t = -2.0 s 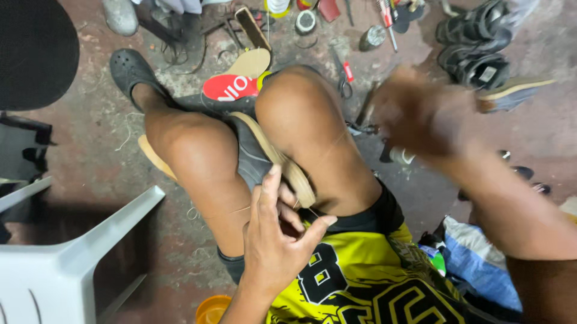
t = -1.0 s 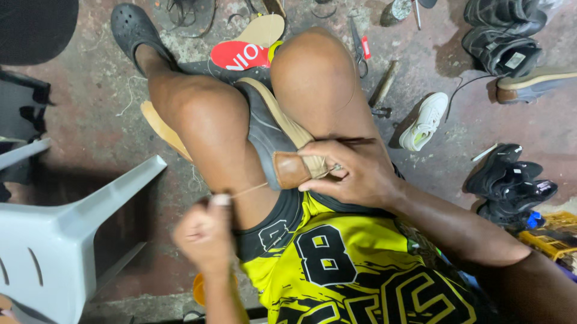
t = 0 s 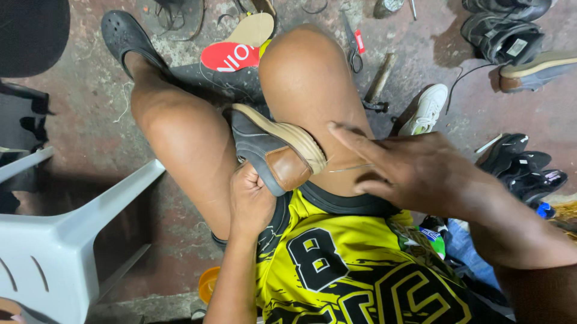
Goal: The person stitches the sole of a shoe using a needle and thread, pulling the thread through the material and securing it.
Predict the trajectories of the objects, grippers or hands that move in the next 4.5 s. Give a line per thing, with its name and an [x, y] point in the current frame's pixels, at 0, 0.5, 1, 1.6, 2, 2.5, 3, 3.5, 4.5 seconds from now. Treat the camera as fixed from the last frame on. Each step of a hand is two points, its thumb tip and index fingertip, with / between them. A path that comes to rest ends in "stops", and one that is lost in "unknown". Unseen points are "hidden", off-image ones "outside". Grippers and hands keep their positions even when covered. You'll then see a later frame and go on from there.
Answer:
grey shoe with tan sole: [273, 147] [268, 146] [259, 147] [251, 137] [242, 119] [236, 120] [232, 119] [229, 119] [238, 135]
stitching awl needle: [365, 166] [341, 157] [302, 161] [339, 134] [360, 155] [330, 157] [314, 157] [307, 154] [339, 153]
beige stitching thread: [332, 167] [319, 162] [272, 125] [206, 204] [311, 165] [312, 171] [302, 174] [299, 172] [243, 211]
left hand: [284, 171]/[284, 162] [272, 173]/[270, 155] [285, 175]/[287, 164] [284, 171]/[280, 154] [292, 166]/[290, 156] [290, 166]/[286, 156] [285, 166]/[279, 157] [283, 166]/[278, 159] [216, 230]/[219, 226]
right hand: [358, 196]/[338, 129] [323, 169]/[332, 159] [279, 161]/[291, 167] [329, 129]/[339, 145] [357, 159]/[337, 144] [340, 172]/[317, 153] [336, 177]/[314, 153] [329, 175]/[315, 158] [326, 162]/[332, 150]

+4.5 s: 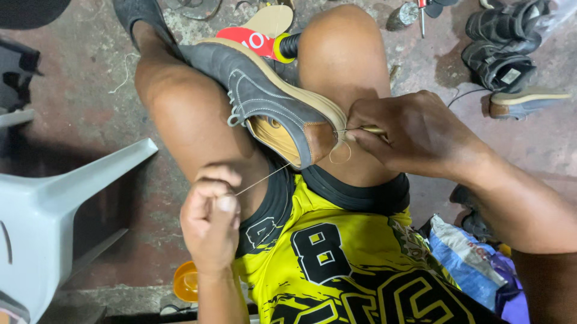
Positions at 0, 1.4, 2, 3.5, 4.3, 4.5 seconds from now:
grey shoe with tan sole: [266, 101] [272, 103] [298, 91] [297, 94] [301, 91] [303, 92]
stitching awl needle: [368, 131] [388, 123] [383, 159] [350, 131] [430, 143] [400, 147]
beige stitching thread: [261, 180] [342, 139] [356, 154] [300, 148] [355, 161] [353, 165]
left hand: [232, 195]/[235, 193] [281, 148]/[287, 133] [343, 152]/[348, 144] [264, 154]/[262, 134] [307, 157]/[315, 132] [350, 173]/[340, 117]
right hand: [354, 138]/[360, 127] [380, 138]/[430, 120] [370, 179]/[381, 154] [351, 136]/[340, 119] [434, 161]/[429, 164] [393, 174]/[394, 168]

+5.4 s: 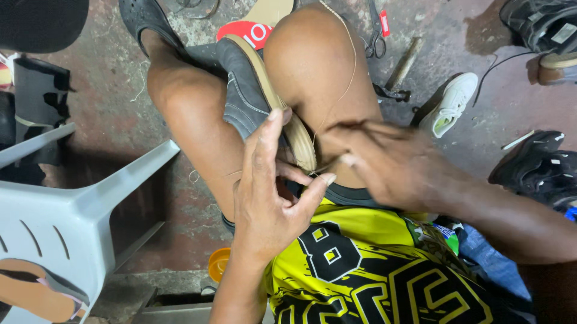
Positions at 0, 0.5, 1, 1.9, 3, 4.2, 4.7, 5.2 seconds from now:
grey shoe with tan sole: [255, 103] [253, 115] [252, 113] [262, 128] [252, 116] [226, 98] [219, 99] [219, 98]
stitching awl needle: [338, 161] [317, 171] [331, 141] [336, 144] [326, 138] [320, 146] [306, 144] [316, 143]
beige stitching thread: [326, 117] [318, 109] [237, 167] [338, 86] [205, 185] [207, 183] [202, 182] [202, 182]
left hand: [328, 177]/[276, 110] [241, 182]/[230, 203] [210, 177]/[206, 171] [267, 162]/[267, 163] [276, 149]/[273, 146] [281, 153]/[276, 155] [279, 152]/[275, 159] [271, 154]/[268, 157]
right hand: [348, 157]/[333, 128] [287, 194]/[287, 145] [301, 171]/[299, 131] [323, 169]/[325, 136] [302, 141]/[308, 147] [339, 171]/[318, 144] [341, 171]/[314, 145] [305, 162]/[304, 149]

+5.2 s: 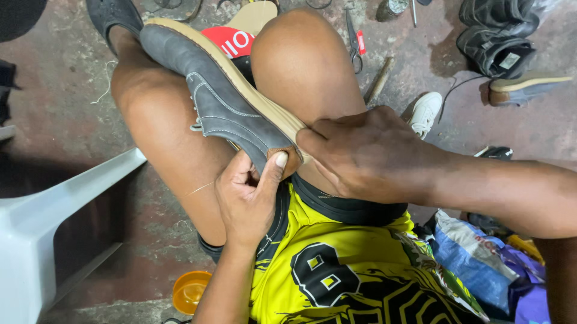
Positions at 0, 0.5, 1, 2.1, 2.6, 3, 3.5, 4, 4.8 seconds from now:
grey shoe with tan sole: [225, 97] [237, 107] [234, 108] [241, 107] [246, 98] [257, 93] [252, 96] [254, 91] [241, 98]
stitching awl needle: [329, 145] [342, 144] [324, 152] [355, 133] [364, 164] [362, 160] [342, 178] [336, 173] [327, 164]
beige stitching thread: [203, 187] [255, 186] [313, 154] [327, 144] [328, 168] [294, 163] [319, 179] [332, 113] [243, 189]
left hand: [278, 157]/[274, 160] [261, 200]/[239, 178] [254, 166]/[262, 161] [270, 161]/[281, 161] [322, 188]/[308, 170] [274, 163]/[270, 158] [337, 190]/[294, 139] [344, 187]/[269, 134] [219, 199]/[208, 232]
right hand: [318, 164]/[319, 150] [333, 155]/[342, 146] [329, 160]/[336, 151] [331, 165]/[372, 140] [346, 170]/[382, 153] [338, 190]/[337, 148] [334, 195]/[328, 177] [428, 75]/[429, 24] [295, 185]/[295, 149]

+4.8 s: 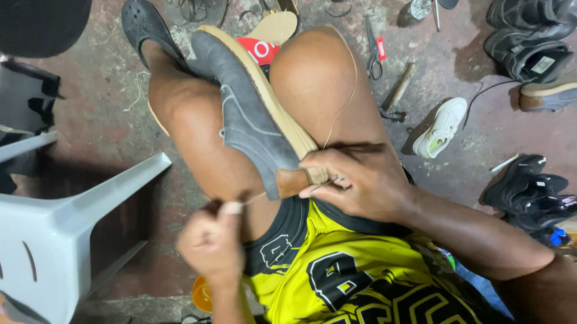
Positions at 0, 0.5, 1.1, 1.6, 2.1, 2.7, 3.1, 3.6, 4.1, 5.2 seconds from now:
grey shoe with tan sole: [254, 112] [251, 121] [260, 124] [255, 121] [244, 122] [257, 122] [253, 119] [253, 116] [246, 109] [253, 128]
stitching awl needle: [337, 179] [342, 166] [354, 147] [387, 149] [309, 172] [403, 111] [330, 165] [325, 162] [314, 157] [337, 172]
beige stitching thread: [254, 198] [335, 113] [333, 90] [216, 194] [274, 142] [346, 146] [349, 135] [348, 126] [211, 199] [277, 206]
left hand: [232, 207]/[220, 239] [267, 190]/[260, 170] [275, 181]/[260, 193] [278, 183]/[280, 167] [290, 186]/[282, 184] [288, 174]/[287, 178] [288, 175]/[282, 183] [291, 173]/[281, 187] [295, 175]/[296, 170] [275, 215]/[261, 205]
right hand: [305, 199]/[306, 164] [310, 193]/[311, 156] [338, 184]/[324, 107] [358, 166]/[367, 169] [287, 170]/[303, 169] [434, 123]/[407, 112] [355, 177]/[334, 158] [363, 184]/[331, 163] [347, 179]/[331, 169] [343, 178]/[354, 170]

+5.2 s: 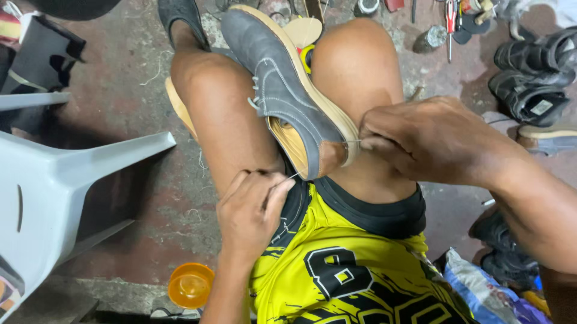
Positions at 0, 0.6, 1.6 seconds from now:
stitching awl needle: [362, 140] [360, 144] [398, 122]
beige stitching thread: [292, 176] [346, 147] [369, 132]
left hand: [288, 185]/[277, 172] [298, 150]/[304, 148] [297, 148]/[301, 143]
right hand: [367, 147]/[378, 140] [363, 151]/[375, 143] [376, 145]/[418, 118]

